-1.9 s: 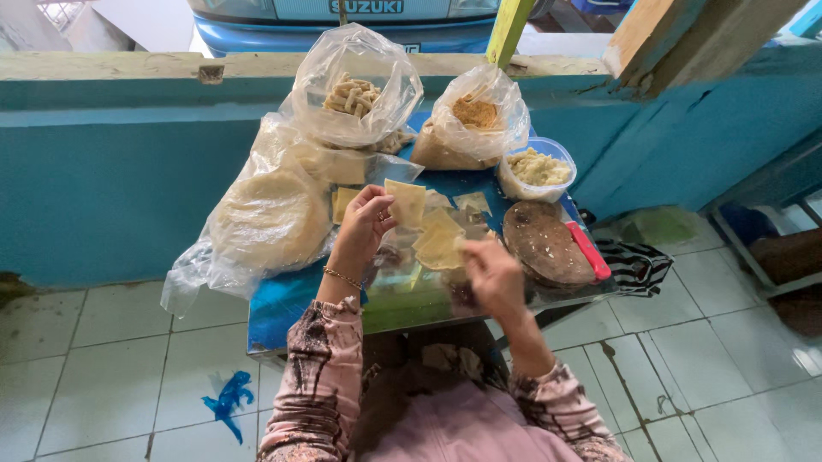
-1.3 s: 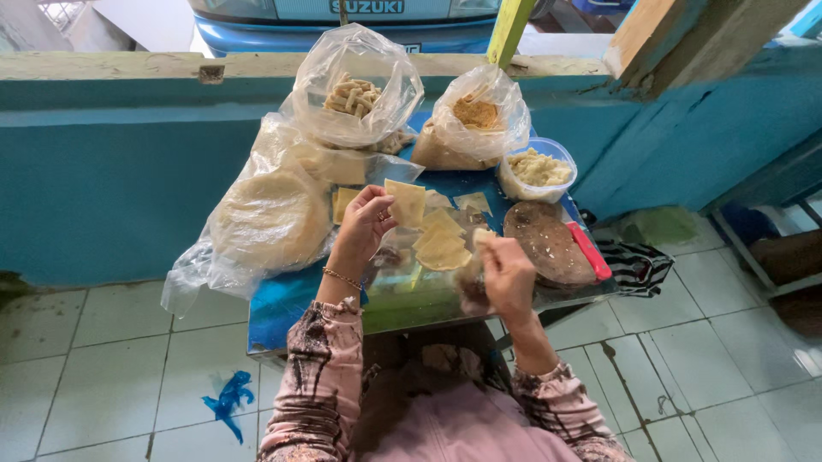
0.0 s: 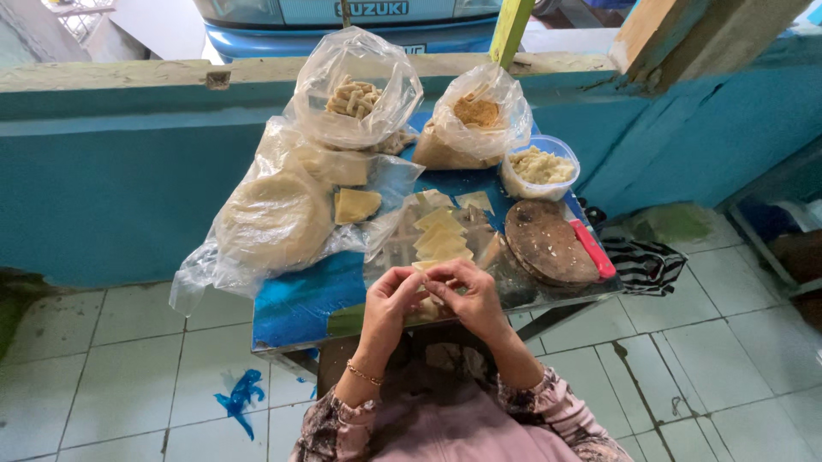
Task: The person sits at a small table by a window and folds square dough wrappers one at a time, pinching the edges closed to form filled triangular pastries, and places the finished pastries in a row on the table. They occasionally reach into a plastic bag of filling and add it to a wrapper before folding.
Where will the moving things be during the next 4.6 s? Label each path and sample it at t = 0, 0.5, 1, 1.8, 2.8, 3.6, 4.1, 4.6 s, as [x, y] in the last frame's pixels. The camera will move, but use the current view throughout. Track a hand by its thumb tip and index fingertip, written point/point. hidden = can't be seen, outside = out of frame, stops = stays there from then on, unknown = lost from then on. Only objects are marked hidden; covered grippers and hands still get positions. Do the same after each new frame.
square dough wrapper: [426, 287] [428, 289] [395, 296] [403, 300] [458, 302] stops
square dough wrapper: hidden [439, 284] [490, 273] [449, 279] stops
left hand: [416, 277]/[419, 277] [411, 292]/[414, 293] [380, 296]/[378, 295] [388, 303]/[387, 303] [444, 311]/[439, 298] [442, 306]/[435, 308] stops
right hand: [430, 284]/[429, 271] [460, 276]/[455, 275] [511, 263]/[505, 259] [447, 296]/[449, 280] [468, 290]/[468, 275] [528, 205]/[529, 178] [535, 195]/[534, 185] [540, 190]/[538, 173]

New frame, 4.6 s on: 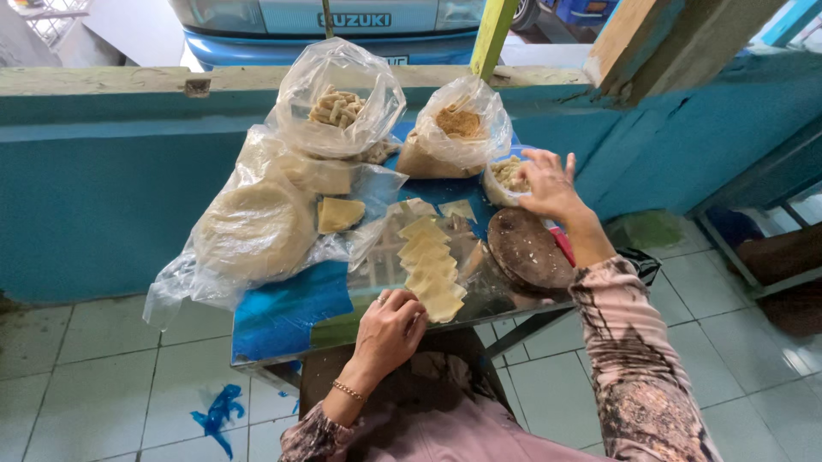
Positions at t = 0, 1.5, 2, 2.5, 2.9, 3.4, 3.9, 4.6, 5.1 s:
left hand: [425, 317]/[421, 315] [405, 280]/[415, 257] [407, 281]/[414, 262] [415, 304]/[417, 253] [423, 304]/[416, 263] [423, 307]/[415, 264] [423, 305]/[415, 265] [418, 288]/[412, 254] [417, 287]/[409, 255]
right hand: [520, 198]/[518, 183] [460, 262]/[423, 249] [459, 230]/[421, 221] [454, 280]/[421, 268] [453, 296]/[421, 278] [453, 251]/[420, 236] [496, 179]/[491, 155] [465, 129]/[470, 126] [461, 126]/[457, 127]

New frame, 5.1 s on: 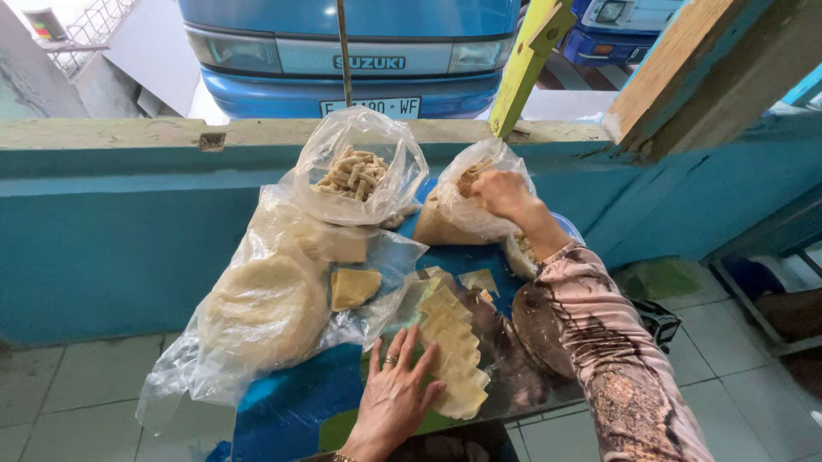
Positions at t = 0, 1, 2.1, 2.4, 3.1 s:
left hand: [441, 386]/[432, 346] [476, 171]/[471, 140] [447, 135]/[450, 129] [465, 134]/[468, 127] [462, 249]/[466, 236]
right hand: [485, 194]/[481, 193] [481, 179]/[488, 176] [484, 173]/[482, 162] [502, 172]/[502, 167] [512, 194]/[503, 195]

